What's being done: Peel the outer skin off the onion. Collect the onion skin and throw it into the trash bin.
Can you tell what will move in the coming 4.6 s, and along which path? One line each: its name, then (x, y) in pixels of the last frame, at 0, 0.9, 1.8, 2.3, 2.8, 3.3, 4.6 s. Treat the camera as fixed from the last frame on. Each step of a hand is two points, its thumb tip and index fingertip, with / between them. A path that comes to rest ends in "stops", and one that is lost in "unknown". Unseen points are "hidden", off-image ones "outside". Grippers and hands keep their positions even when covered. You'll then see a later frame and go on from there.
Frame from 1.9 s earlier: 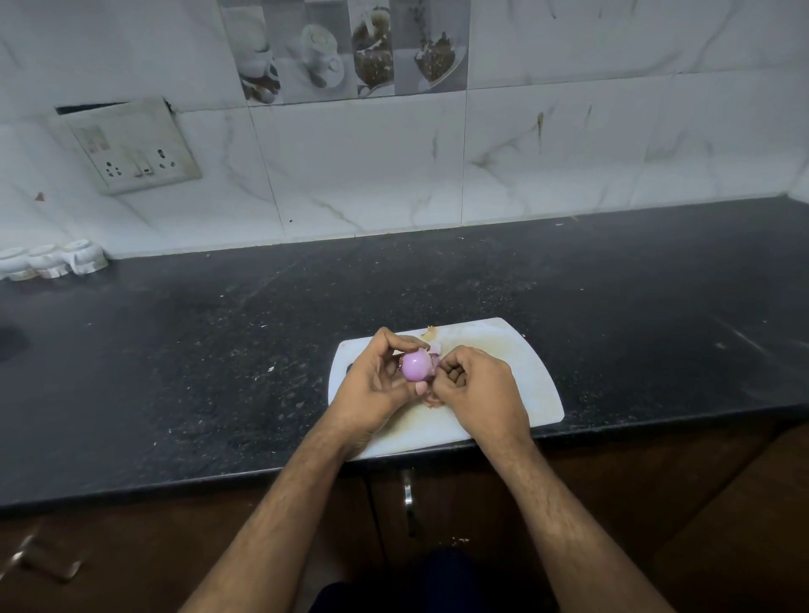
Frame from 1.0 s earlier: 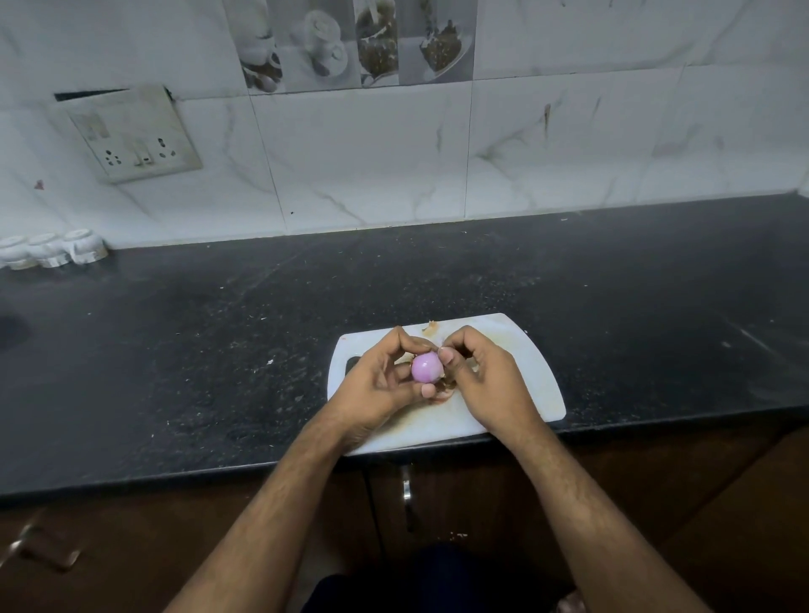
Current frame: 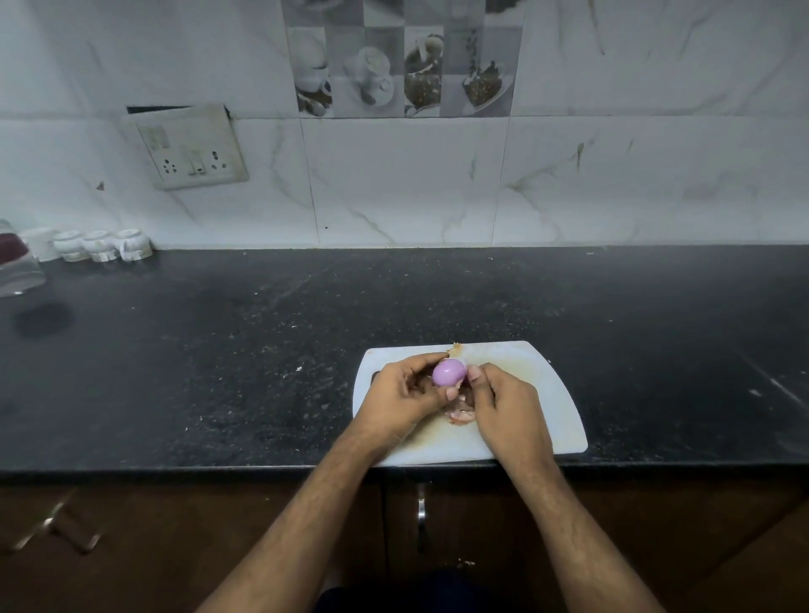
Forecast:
small purple onion: (449, 372) (526, 364) (513, 371) stops
bunch of onion skins: (461, 408) (467, 390) (448, 392) (431, 396) (434, 401) (429, 394) (431, 401)
left hand: (458, 393)/(452, 359) (480, 407)/(447, 350) (400, 336)/(411, 338) (394, 328)/(415, 333) (409, 330)/(441, 346) (366, 326)/(410, 323) (387, 325)/(422, 335)
right hand: (473, 365)/(472, 392) (510, 351)/(516, 344) (441, 387)/(461, 348) (437, 343)/(454, 333) (444, 346)/(430, 359) (409, 401)/(444, 347) (411, 405)/(436, 369)

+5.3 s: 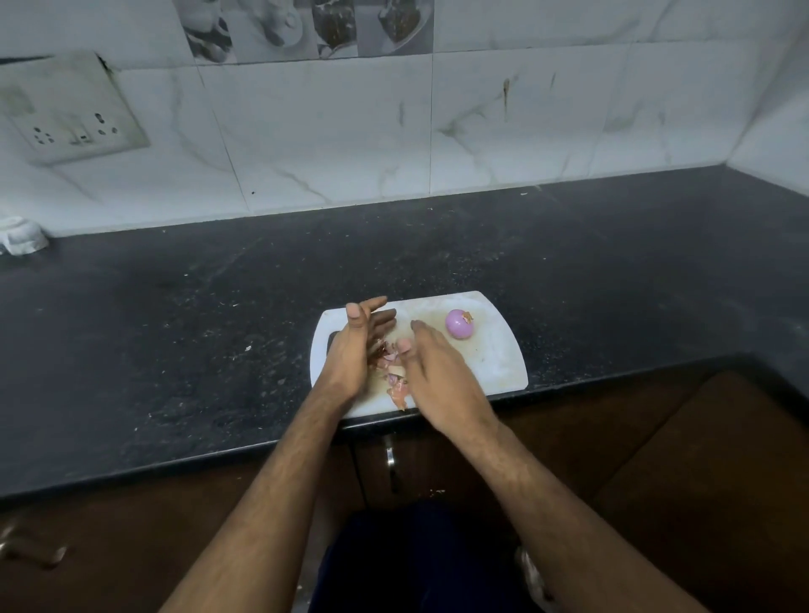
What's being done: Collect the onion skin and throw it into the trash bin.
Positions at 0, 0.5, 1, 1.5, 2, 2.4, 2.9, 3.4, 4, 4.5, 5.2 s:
bunch of onion skins: (393, 369) (383, 361) (391, 368) (384, 364) (390, 372) (382, 351) (369, 357) (366, 351) (427, 334) (433, 331) (430, 326)
left hand: (352, 298)/(388, 296) (351, 296)/(388, 297) (341, 296)/(375, 290) (347, 295)/(385, 297) (340, 294)/(385, 296) (333, 291)/(375, 293) (291, 298)/(336, 286) (283, 304)/(333, 290) (398, 322)/(390, 313) (419, 353)/(420, 345) (386, 376)/(389, 370)
right hand: (400, 340)/(412, 327) (379, 347)/(386, 335) (414, 309)/(401, 324) (386, 345)/(392, 335) (382, 405)/(396, 339) (370, 365)/(380, 328) (344, 365)/(368, 319) (362, 354)/(363, 356) (425, 312)/(419, 307) (432, 318)/(421, 327) (430, 323)/(418, 332)

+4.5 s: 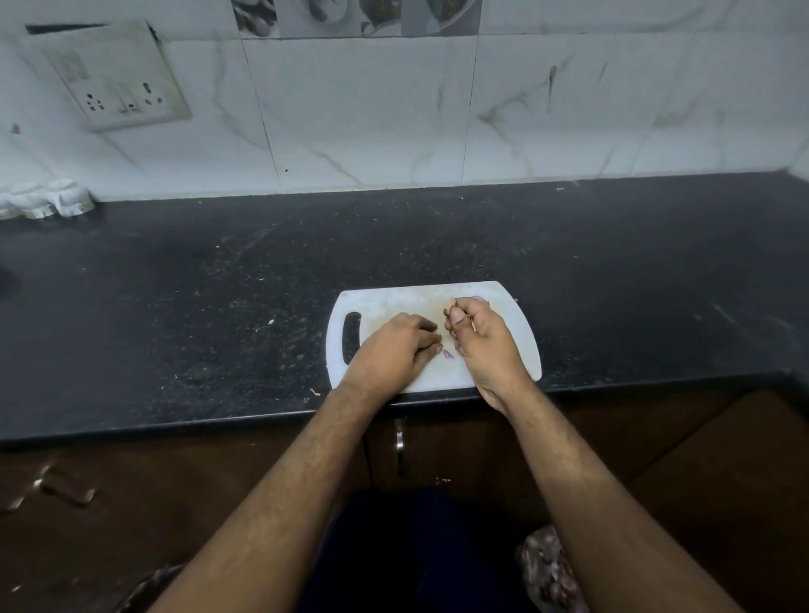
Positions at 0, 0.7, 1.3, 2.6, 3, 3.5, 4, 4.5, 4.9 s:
bunch of onion skins: (453, 321) (450, 315) hidden hidden hidden hidden hidden (300, 402) (144, 573)
left hand: (436, 342)/(439, 334) (402, 361)/(405, 356) (386, 333)/(391, 337) (417, 357)/(421, 359) (385, 344)/(394, 351) (409, 350)/(402, 351) (359, 334)/(358, 338) (224, 392)/(231, 397) (53, 588)/(82, 581)
right hand: (453, 308)/(441, 315) (450, 312)/(437, 320) (454, 330)/(431, 338) (435, 350)/(443, 354) (428, 364)/(437, 364) (422, 329)/(426, 342) (426, 316)/(423, 331) (292, 350)/(292, 377) (131, 517)/(123, 529)

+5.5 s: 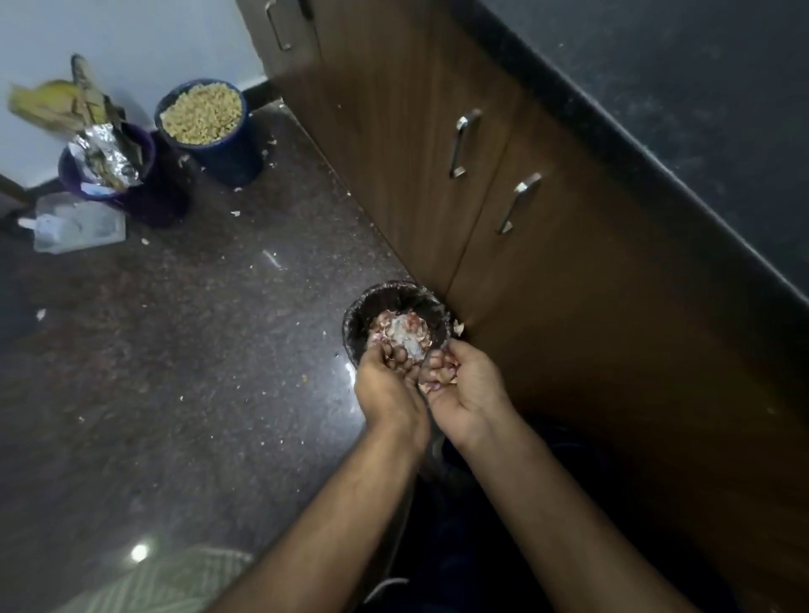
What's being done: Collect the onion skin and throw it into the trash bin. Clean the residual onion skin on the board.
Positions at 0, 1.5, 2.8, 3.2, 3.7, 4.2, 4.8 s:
bunch of onion skins: (439, 372) (407, 386) hidden hidden hidden hidden hidden
left hand: (392, 351)/(404, 351) (377, 335)/(356, 318) outside outside outside outside outside
right hand: (438, 345)/(439, 348) (478, 346)/(444, 343) unknown

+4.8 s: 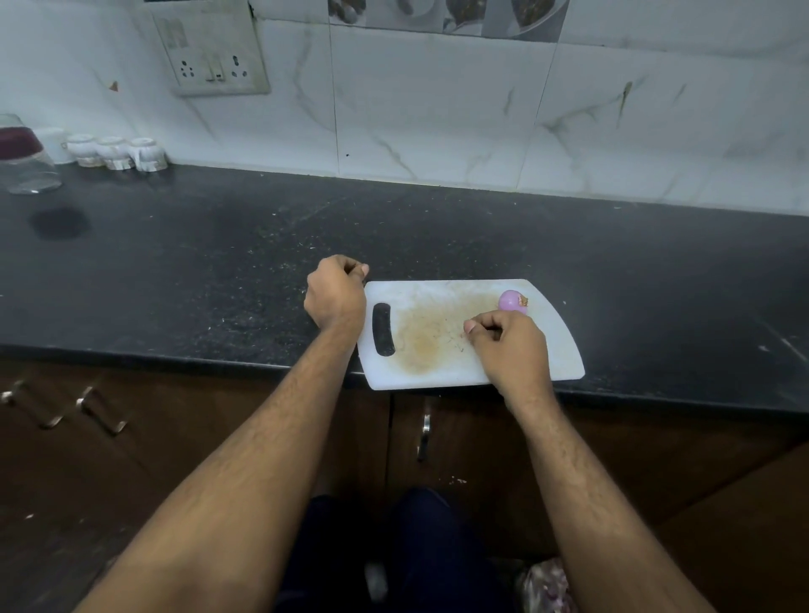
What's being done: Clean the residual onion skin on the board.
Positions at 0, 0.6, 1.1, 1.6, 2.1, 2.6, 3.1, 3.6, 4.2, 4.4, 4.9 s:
left hand: (357, 264)/(357, 271) (449, 349)/(446, 334) (455, 332)/(449, 332) (434, 305)/(439, 318) (418, 293)/(426, 305) (413, 291)/(421, 302) (412, 287)/(420, 298) (165, 387)/(187, 394) outside outside (34, 328)/(39, 319)
right hand: (470, 320)/(469, 327) (463, 328)/(467, 343) (459, 342)/(465, 350) (474, 328)/(473, 339) (455, 357)/(457, 353) (474, 326)/(483, 352) (454, 332)/(467, 355) (264, 379)/(243, 400) (58, 476)/(63, 465) (69, 469)/(53, 454) (152, 307)/(154, 284)

